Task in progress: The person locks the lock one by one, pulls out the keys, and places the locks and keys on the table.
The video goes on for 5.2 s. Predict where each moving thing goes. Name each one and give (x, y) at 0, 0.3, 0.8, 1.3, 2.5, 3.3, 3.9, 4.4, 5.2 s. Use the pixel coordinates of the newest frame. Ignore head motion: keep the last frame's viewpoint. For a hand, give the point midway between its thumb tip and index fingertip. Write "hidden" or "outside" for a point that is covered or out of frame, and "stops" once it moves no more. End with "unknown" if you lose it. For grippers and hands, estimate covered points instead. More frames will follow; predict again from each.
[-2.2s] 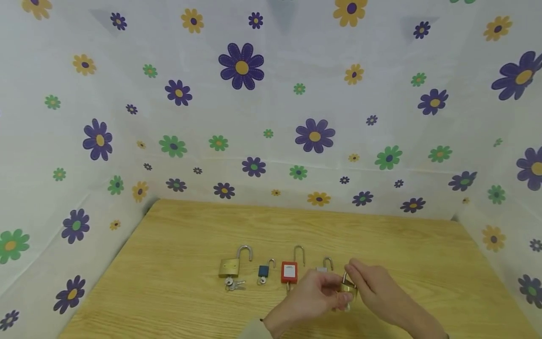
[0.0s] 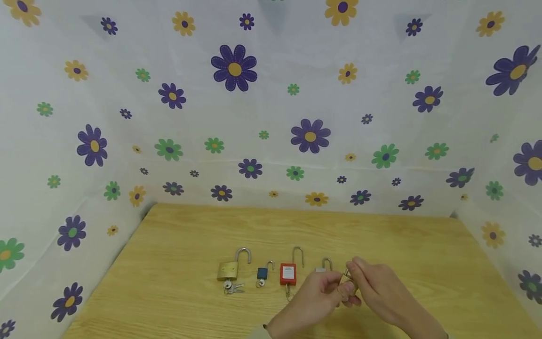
small brass padlock: (346, 280) (344, 282) (333, 268) (337, 262) (333, 261) (332, 261) (329, 261) (314, 249) (315, 249)
left hand: (341, 282) (339, 281) (323, 259) (325, 253) (321, 251) (319, 251) (317, 250) (307, 243) (305, 242)
right hand: (339, 267) (334, 268) (335, 270) (327, 277) (323, 276) (323, 277) (322, 278) (323, 285) (333, 284)

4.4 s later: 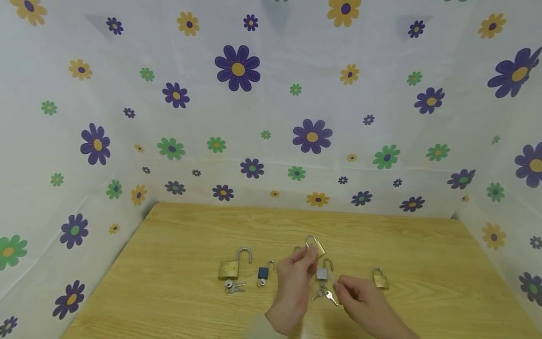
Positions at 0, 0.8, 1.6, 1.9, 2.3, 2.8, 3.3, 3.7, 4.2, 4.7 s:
small brass padlock: (316, 249) (316, 249) (335, 267) (339, 265) (350, 265) (356, 269) (355, 273) (359, 277) stops
small single silver key: (335, 281) (346, 281) (361, 289) (361, 294) (361, 297) stops
left hand: (308, 242) (307, 241) (325, 259) (329, 258) (337, 258) (344, 261) (341, 262) (340, 267) (342, 271) (344, 263)
right hand: (324, 284) (334, 285) (351, 293) (354, 297) (354, 297) (364, 297) (374, 294) (378, 282) stops

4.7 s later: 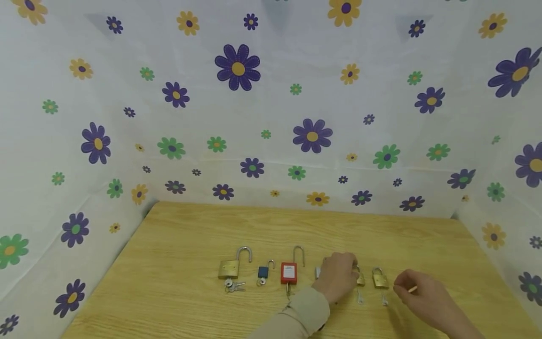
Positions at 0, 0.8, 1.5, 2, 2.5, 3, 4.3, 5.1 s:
silver padlock: (318, 272) (318, 272) (323, 273) (324, 270) (325, 266) (330, 266) (336, 269) (338, 272)
bunch of silver keys: (327, 294) (327, 294) (327, 294) (324, 289) (325, 282) (324, 285) (327, 291) (332, 292)
left hand: (344, 263) (306, 271) (307, 269) (310, 266) (314, 260) (319, 259) (328, 266) (332, 268)
right hand: (377, 279) (378, 281) (377, 283) (378, 283) (379, 283) (379, 282) (327, 247) (326, 258)

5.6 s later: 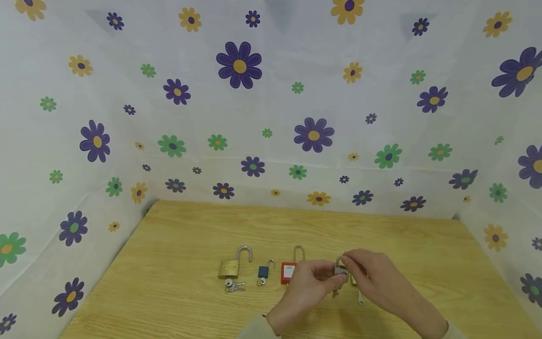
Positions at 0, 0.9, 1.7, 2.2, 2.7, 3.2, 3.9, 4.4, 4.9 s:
silver padlock: (340, 272) (338, 258) (338, 258) (336, 256) (338, 258) (339, 260) (335, 259) (328, 256) (321, 256)
bunch of silver keys: (335, 293) (337, 276) (338, 279) (336, 277) (337, 282) (341, 278) (339, 281) (341, 285) (340, 292)
left hand: (333, 267) (324, 242) (324, 242) (320, 239) (322, 240) (324, 242) (320, 241) (313, 239) (307, 240)
right hand: (328, 256) (327, 264) (324, 267) (321, 266) (328, 268) (326, 266) (323, 271) (327, 276) (327, 286)

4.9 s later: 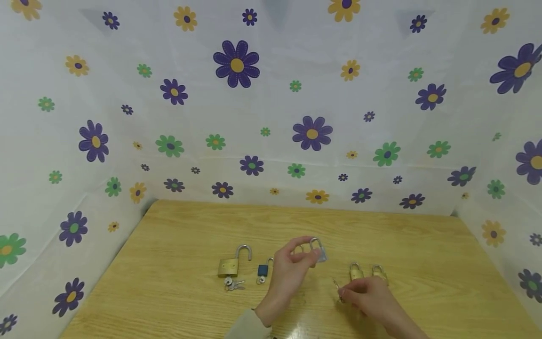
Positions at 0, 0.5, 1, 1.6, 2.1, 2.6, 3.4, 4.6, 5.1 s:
silver padlock: (320, 254) (320, 256) (322, 258) (326, 260) (328, 264) (328, 264) (333, 272) stops
bunch of silver keys: (339, 290) (333, 295) (331, 294) (334, 301) (335, 304) stops
left hand: (306, 239) (306, 239) (309, 242) (311, 243) (315, 248) (317, 250) (321, 259) (298, 251) (283, 267)

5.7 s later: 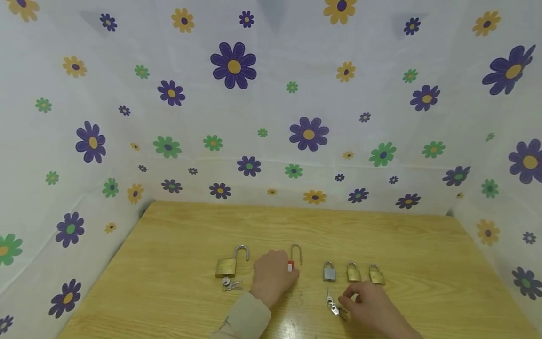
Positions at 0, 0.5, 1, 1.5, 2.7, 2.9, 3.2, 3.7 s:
red padlock with key: (290, 266) (294, 259) (303, 261) (305, 262) (317, 275) stops
left hand: (279, 267) (286, 256) (295, 252) (296, 254) (309, 264) stops
right hand: (327, 295) (326, 293) (326, 292) (327, 288) (313, 236) (312, 237) (309, 240) (306, 243)

